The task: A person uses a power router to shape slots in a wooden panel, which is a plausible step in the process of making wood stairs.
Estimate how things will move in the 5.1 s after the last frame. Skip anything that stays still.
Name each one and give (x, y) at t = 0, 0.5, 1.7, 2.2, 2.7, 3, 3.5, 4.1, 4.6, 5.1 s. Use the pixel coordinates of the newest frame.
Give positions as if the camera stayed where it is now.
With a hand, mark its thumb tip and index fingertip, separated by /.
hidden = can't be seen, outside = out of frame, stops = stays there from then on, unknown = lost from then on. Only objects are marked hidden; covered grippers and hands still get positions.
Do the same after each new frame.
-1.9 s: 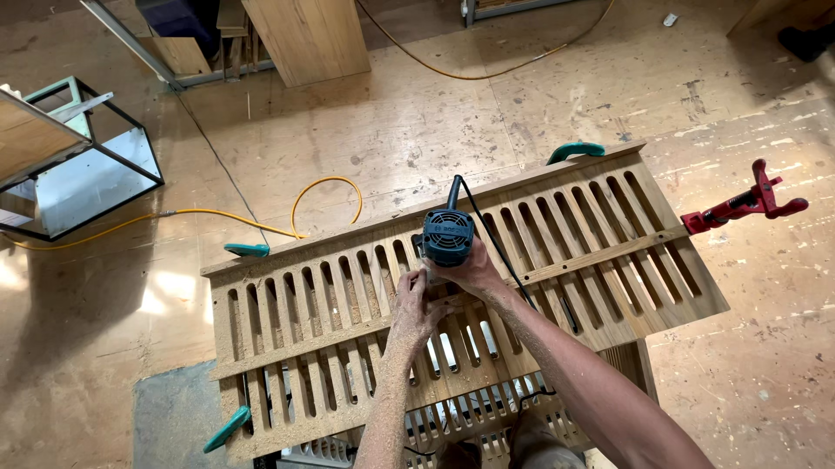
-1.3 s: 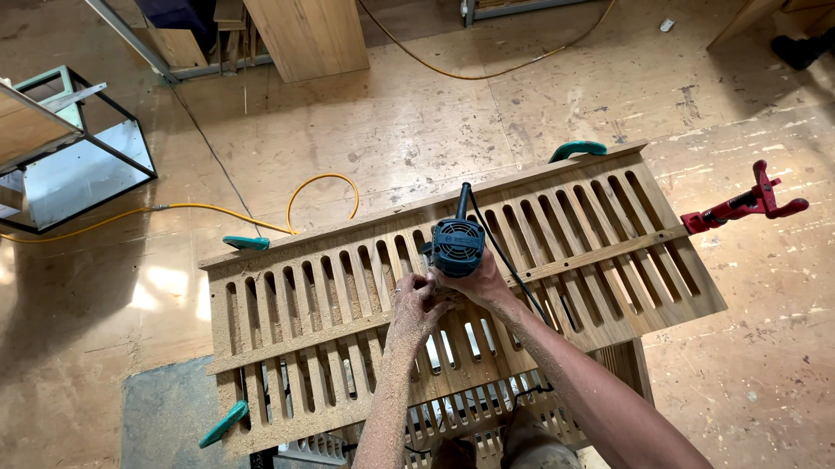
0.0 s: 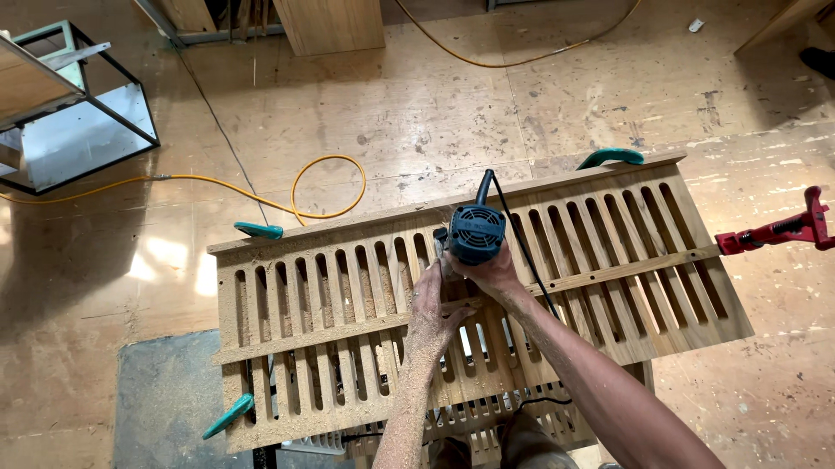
blue handheld power router: (474, 240) (466, 218) (472, 228) (464, 215) (462, 212) (469, 233) (474, 244) (478, 265) (458, 258) (443, 225)
left hand: (470, 311)/(437, 260) (475, 314)/(440, 259) (415, 265)/(411, 234) (439, 261)/(433, 232) (442, 259)/(438, 236) (451, 274)/(442, 256) (461, 291)/(445, 267) (471, 313)/(449, 273) (444, 288)/(435, 273) (433, 266)/(427, 239)
right hand: (436, 255)/(471, 220) (433, 241)/(452, 213) (443, 245)/(465, 214) (434, 235)/(453, 210) (437, 234)/(458, 199) (440, 257)/(459, 222) (448, 263)/(466, 227) (453, 286)/(466, 242) (456, 273)/(471, 234) (446, 230)/(442, 199)

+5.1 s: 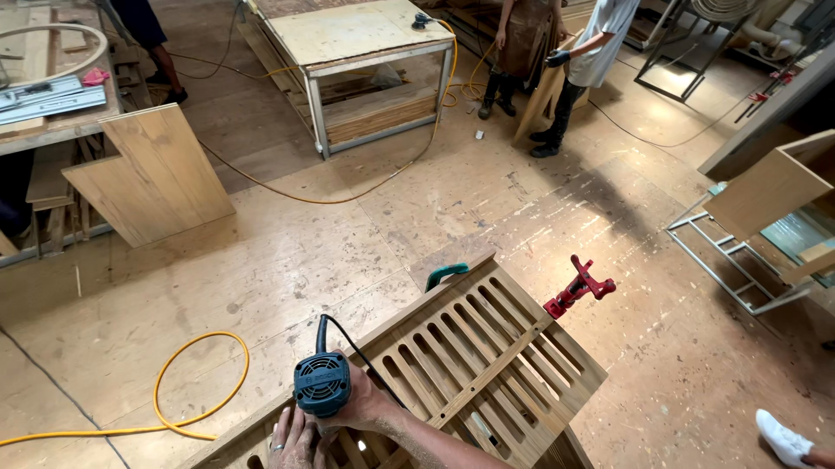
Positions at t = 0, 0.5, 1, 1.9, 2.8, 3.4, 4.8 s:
blue handheld power router: (321, 390) (322, 382) (352, 404) (330, 372) (321, 358) (322, 345) (336, 343)
left hand: (330, 433)/(313, 407) (324, 426)/(315, 403) outside/(333, 432) (348, 435)/(325, 411) (341, 433)/(318, 410) (336, 424)/(316, 406) (355, 414)/(341, 406)
right hand: (318, 403)/(306, 369) (316, 414)/(312, 364) (335, 443)/(332, 402) (315, 408)/(325, 365) (302, 379)/(316, 348) (291, 368)/(310, 338) (315, 365)/(327, 347)

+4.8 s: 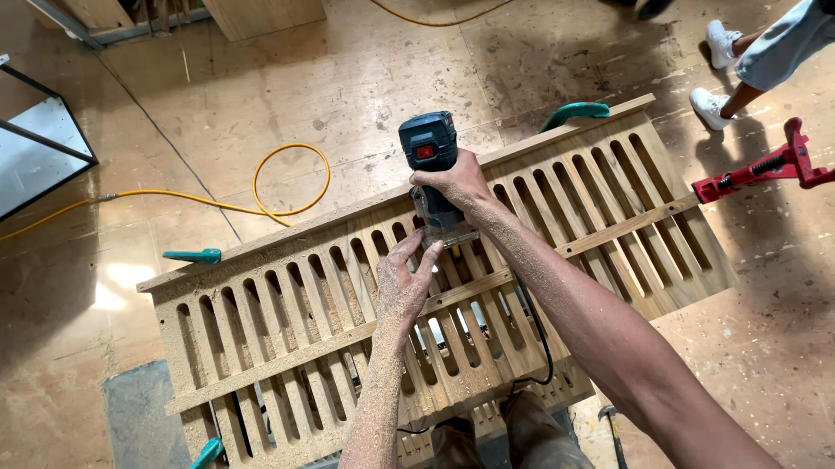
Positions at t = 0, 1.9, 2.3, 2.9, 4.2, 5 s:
blue handheld power router: (432, 165) (457, 217) (461, 226) (456, 218) (456, 193) (452, 185)
left hand: (441, 241)/(426, 231) (449, 275)/(431, 245) (441, 269)/(429, 235) (429, 265)/(420, 230) (435, 239)/(415, 214) (439, 234)/(425, 214)
right hand: (407, 182)/(421, 168) (428, 242)/(450, 208) (459, 219)/(449, 208) (430, 239)/(446, 200) (402, 216)/(441, 174) (414, 222)/(432, 183)

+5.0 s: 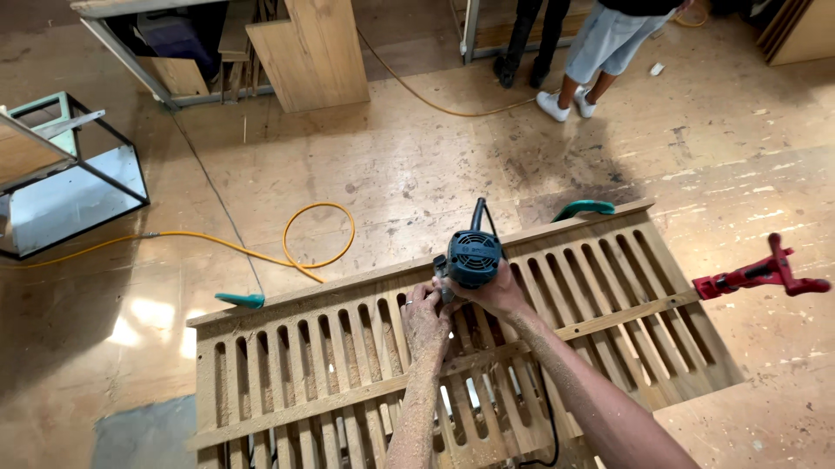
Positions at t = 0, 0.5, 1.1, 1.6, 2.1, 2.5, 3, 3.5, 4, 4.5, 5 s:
blue handheld power router: (470, 264) (468, 267) (473, 294) (469, 278) (471, 287) (478, 303) (478, 295) (482, 307) (480, 299) (487, 310) (488, 311)
left hand: (454, 308)/(443, 287) (444, 309)/(445, 305) (450, 334)/(449, 318) (490, 380)/(494, 346) (468, 368)/(442, 313) (472, 366)/(456, 325) (483, 372)/(449, 313) (480, 376)/(457, 336) (480, 376)/(452, 323) (479, 375)/(459, 343) (480, 375)/(449, 324)
right hand: (434, 295)/(452, 261) (449, 293)/(461, 257) (454, 316)/(466, 283) (449, 296)/(463, 265) (452, 307)/(466, 271) (457, 323)/(471, 287) (453, 317)/(472, 284) (459, 328)/(478, 296) (459, 321)/(478, 285) (457, 334)/(476, 304) (447, 329)/(482, 299)

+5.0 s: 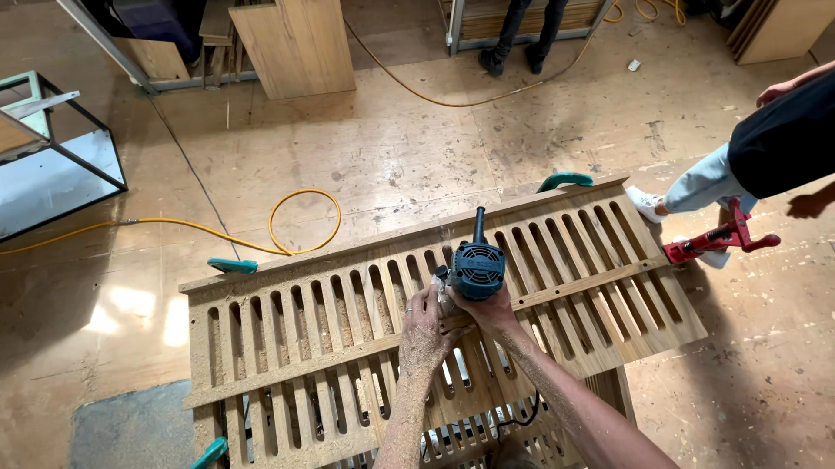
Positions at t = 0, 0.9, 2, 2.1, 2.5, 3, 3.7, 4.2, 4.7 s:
blue handheld power router: (475, 275) (457, 246) (468, 272) (466, 275) (458, 257) (452, 236) (447, 237) (463, 267) (464, 262)
left hand: (467, 334)/(438, 287) (424, 286)/(419, 256) (407, 278)/(451, 242) (398, 288)/(442, 241) (374, 296)/(375, 282) (435, 277)/(429, 249) (443, 278)/(436, 250) (477, 345)/(443, 280) (473, 338)/(443, 278)
right hand: (436, 291)/(470, 265) (433, 264)/(449, 237) (443, 290)/(457, 254) (444, 292)/(456, 261) (434, 274)/(447, 247) (430, 251)/(445, 226) (437, 258)/(447, 225) (444, 286)/(455, 254) (442, 288)/(457, 256)

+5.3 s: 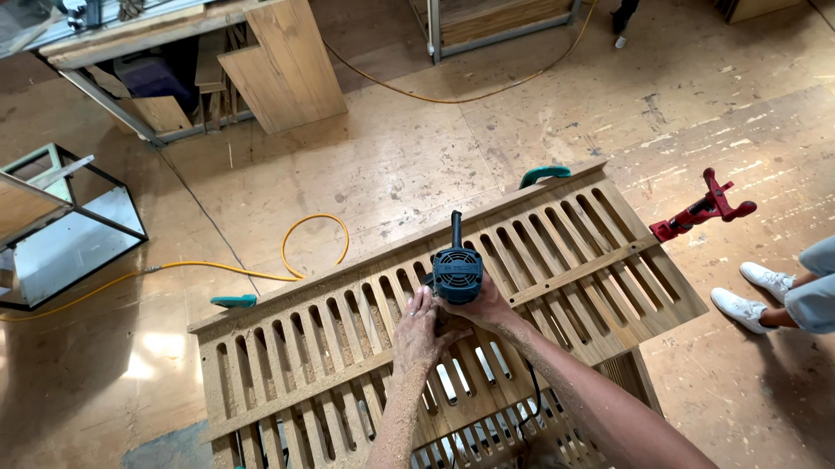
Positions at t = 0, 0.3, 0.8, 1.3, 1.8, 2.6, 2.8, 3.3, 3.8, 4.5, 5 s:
blue handheld power router: (455, 280) (452, 275) (458, 279) (451, 268) (433, 242) (443, 252) (449, 262) (457, 279) (457, 283) (440, 249) (439, 242)
left hand: (464, 337)/(440, 312) (464, 337)/(434, 296) (462, 335)/(434, 297) (468, 333)/(426, 290) (425, 296)/(417, 267) (434, 309)/(426, 274) (435, 313)/(421, 283) (442, 340)/(425, 300) (443, 339)/(427, 301) (425, 294)/(409, 264) (422, 289)/(415, 259)
right hand: (437, 302)/(445, 270) (434, 300)/(445, 265) (431, 305)/(453, 270) (428, 289)/(438, 261) (413, 259)/(420, 236) (424, 270)/(431, 243) (429, 284)/(436, 258) (438, 299)/(444, 275) (434, 301)/(448, 275) (418, 267)/(426, 244) (416, 260)/(433, 230)

